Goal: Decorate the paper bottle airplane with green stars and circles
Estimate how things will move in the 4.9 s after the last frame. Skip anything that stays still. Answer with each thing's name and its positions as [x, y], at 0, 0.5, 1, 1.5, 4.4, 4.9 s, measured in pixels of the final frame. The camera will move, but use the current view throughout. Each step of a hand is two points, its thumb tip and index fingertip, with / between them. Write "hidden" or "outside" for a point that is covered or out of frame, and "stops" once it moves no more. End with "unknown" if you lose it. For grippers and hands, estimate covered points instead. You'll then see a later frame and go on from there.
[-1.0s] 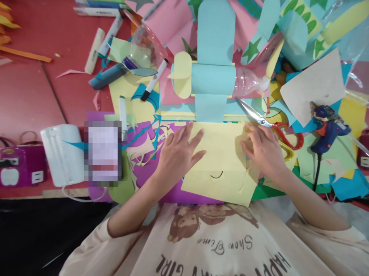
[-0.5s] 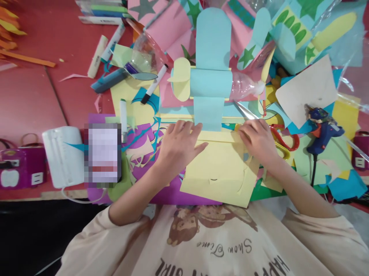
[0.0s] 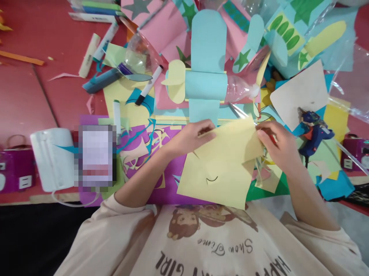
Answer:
pale yellow paper sheet with folded edge: [228, 147] [232, 110] [230, 110] hidden [205, 72] [207, 72]
red and yellow scissors: [259, 123] [259, 123] [259, 123] [270, 138] hidden hidden
left hand: [214, 134]/[209, 137] [209, 120]/[207, 112] [213, 127]/[220, 127] unknown
right hand: [258, 132]/[256, 130] [237, 138]/[232, 126] [214, 139]/[204, 124] [275, 141]/[271, 129] unknown

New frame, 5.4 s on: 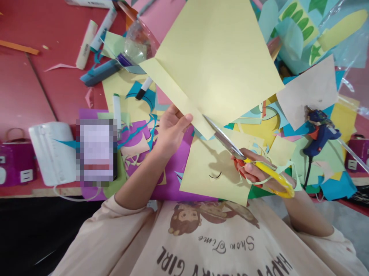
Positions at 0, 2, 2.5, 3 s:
pale yellow paper sheet with folded edge: [213, 65] [212, 87] stops
left hand: [192, 114]/[190, 104] [204, 126]/[200, 117] [200, 125]/[198, 114] [200, 125]/[199, 113]

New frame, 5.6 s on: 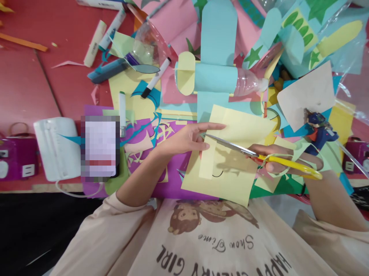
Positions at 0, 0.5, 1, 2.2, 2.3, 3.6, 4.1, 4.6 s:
red and yellow scissors: hidden [262, 156] [264, 156] [269, 138] stops
paper bottle airplane: [217, 78] [217, 78] [217, 78] [217, 78] [217, 78] [220, 99] stops
blue glue gun: [322, 130] [322, 130] [322, 130] [322, 130] [322, 130] [332, 136] [342, 133] [348, 134]
small pale yellow paper strip: [207, 159] [206, 160] [206, 156] [188, 143] stops
white card sheet: [307, 95] [307, 95] [307, 95] [307, 95] [307, 95] [307, 95] [317, 92] [304, 98]
left hand: [212, 149]/[224, 129] [212, 150]/[224, 131] [209, 144]/[222, 125] [181, 101]/[167, 74] [185, 99]/[167, 63] [197, 120]/[188, 89] [197, 120]/[188, 91] [198, 123]/[189, 92]

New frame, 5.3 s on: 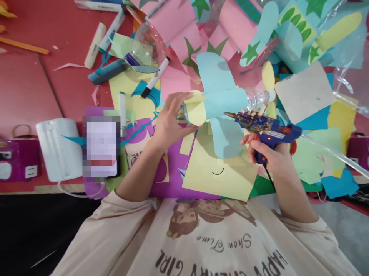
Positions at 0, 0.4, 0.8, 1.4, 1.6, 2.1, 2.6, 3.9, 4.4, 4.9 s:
paper bottle airplane: [224, 102] [224, 101] [224, 100] [224, 102] [224, 102] [224, 101] [223, 101] [223, 101] [221, 99] [211, 94]
blue glue gun: [268, 131] [256, 127] [260, 126] [278, 127] [281, 126] [262, 129] [267, 128] [273, 128] [289, 121] [315, 127]
left hand: [203, 127]/[196, 97] [203, 126]/[196, 96] [202, 125]/[196, 97] [202, 125]/[195, 96] [202, 125]/[195, 96] [202, 125]/[194, 96] [199, 124]/[193, 97] [200, 123]/[193, 97] [199, 118]/[183, 88] [188, 108]/[174, 86]
right hand: [250, 140]/[249, 145] [238, 138]/[240, 144] [240, 137]/[243, 142] [257, 134]/[260, 138] [259, 135]/[263, 138] [241, 140]/[244, 143] [246, 140]/[250, 143] [252, 139]/[257, 145] [277, 128]/[273, 127] [321, 132]/[322, 136]

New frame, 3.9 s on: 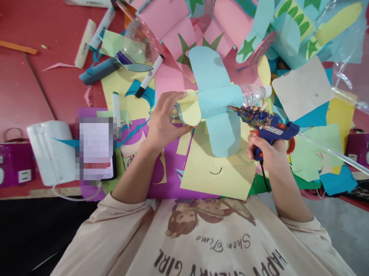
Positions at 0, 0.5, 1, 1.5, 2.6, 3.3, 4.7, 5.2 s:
paper bottle airplane: [219, 100] [216, 98] [206, 92] stops
blue glue gun: [270, 126] [285, 119] [313, 124] [308, 125] stops
small pale yellow paper strip: [184, 143] [184, 143] [184, 143] [184, 143] [186, 143] [202, 115] [206, 101] [206, 100]
left hand: [196, 123]/[188, 96] [195, 117]/[178, 87] [182, 107]/[168, 85] [151, 105]/[145, 98] [188, 147]/[179, 144] [205, 123]/[190, 122] [192, 100]/[163, 72] [195, 103]/[165, 71]
right hand: [249, 137]/[254, 143] [274, 126]/[271, 125] [320, 129]/[321, 133] [333, 132]/[326, 133] [212, 152]/[209, 141] [221, 114]/[228, 122] [224, 95]/[236, 100] [219, 119]/[211, 103]

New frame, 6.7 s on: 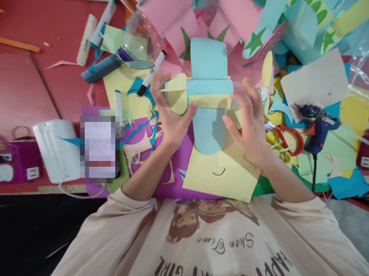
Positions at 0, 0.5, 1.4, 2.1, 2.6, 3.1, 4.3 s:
paper bottle airplane: [210, 91] [211, 92] [211, 92] [218, 83] stops
small pale yellow paper strip: [210, 101] [212, 101] [212, 100] [218, 93] stops
white marker with green end: [118, 110] [118, 110] [118, 110] [119, 101] [162, 126] [208, 128] [237, 140]
left hand: [197, 104]/[166, 75] [210, 106]/[176, 74] [197, 105]/[169, 69] [134, 105]/[128, 91] [160, 106]/[154, 96] [205, 130]/[198, 113] [218, 143]/[217, 141]
right hand: [226, 117]/[228, 98] [209, 101]/[227, 69] [236, 97]/[238, 72] [249, 102]/[249, 76] [241, 122]/[235, 115] [217, 138]/[212, 131] [218, 140]/[212, 134]

